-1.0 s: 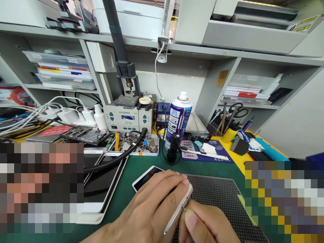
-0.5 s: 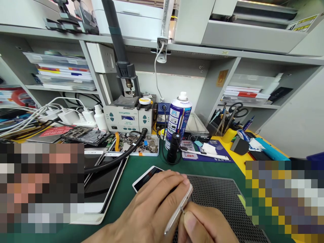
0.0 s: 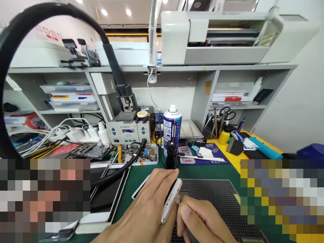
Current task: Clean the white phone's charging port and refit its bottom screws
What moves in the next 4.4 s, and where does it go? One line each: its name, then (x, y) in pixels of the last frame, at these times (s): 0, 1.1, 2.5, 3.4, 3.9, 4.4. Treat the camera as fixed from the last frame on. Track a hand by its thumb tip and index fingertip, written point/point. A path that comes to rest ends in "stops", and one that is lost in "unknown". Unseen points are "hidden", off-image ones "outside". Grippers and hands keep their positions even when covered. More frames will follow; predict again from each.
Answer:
white phone: (158, 194) (152, 205) (152, 205) (152, 207) stops
grey pen-shaped electric tool: (186, 226) (176, 209) hidden (176, 211) (176, 217) (177, 223)
left hand: (172, 200)/(184, 177) (171, 211)/(175, 186) (174, 210)/(177, 188) (170, 210)/(175, 189) (170, 213)/(176, 185) (173, 219)/(175, 184)
right hand: (182, 201)/(183, 235) (183, 204)/(182, 222) unknown

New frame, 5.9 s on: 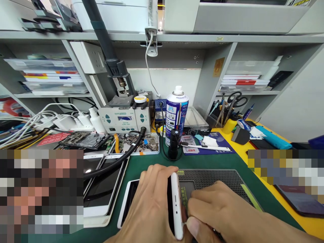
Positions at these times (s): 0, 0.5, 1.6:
grey pen-shaped electric tool: (185, 224) (184, 205) (184, 204)
right hand: (194, 217)/(199, 237) (191, 204)/(194, 222) (189, 201)/(192, 218)

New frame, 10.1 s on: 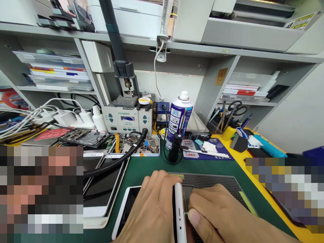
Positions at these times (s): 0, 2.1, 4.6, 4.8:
grey pen-shaped electric tool: (187, 213) (189, 220) (188, 228) (189, 238)
right hand: (192, 210)/(194, 225) (195, 217)/(199, 231) (192, 222)/(198, 239) (192, 224)/(195, 240)

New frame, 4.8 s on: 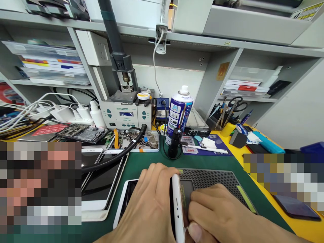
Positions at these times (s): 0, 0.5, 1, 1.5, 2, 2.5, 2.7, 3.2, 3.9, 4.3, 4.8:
white phone: (154, 206) (153, 204) (153, 204) (154, 205) (154, 207) (155, 207) (155, 207) (155, 207) (161, 207) (167, 209) (165, 223)
grey pen-shaped electric tool: (187, 229) (187, 229) (185, 209) (185, 204) (186, 204) (187, 212) (186, 206) (189, 194) (244, 201) (220, 192) (241, 211)
left hand: (182, 215)/(183, 182) (175, 208)/(180, 178) (175, 204)/(180, 178) (175, 205)/(182, 180) (175, 207)/(183, 181) (176, 209)/(182, 178) (175, 208)/(183, 180) (175, 208)/(183, 183) (180, 242)/(192, 185) outside/(187, 186) outside/(176, 194)
right hand: (190, 216)/(193, 230) (192, 220)/(195, 233) (193, 208)/(192, 223) (194, 202)/(191, 217) (192, 204)/(191, 218) (192, 207)/(193, 220) (194, 205)/(191, 218) (196, 193)/(197, 214) (205, 175)/(198, 173) (205, 184)/(200, 161) (246, 222)/(232, 188)

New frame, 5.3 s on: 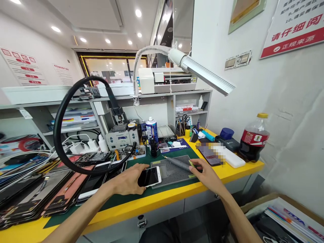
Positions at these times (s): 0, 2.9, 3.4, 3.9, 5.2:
white phone: (147, 178) hidden hidden outside outside
grey pen-shaped electric tool: (180, 164) (172, 160) stops
white cleaning brush: (179, 147) (139, 142) (135, 148) (138, 138) outside
right hand: (190, 166)/(190, 162) (140, 151)/(143, 149) (138, 153)/(144, 153) (135, 154)/(139, 156) outside

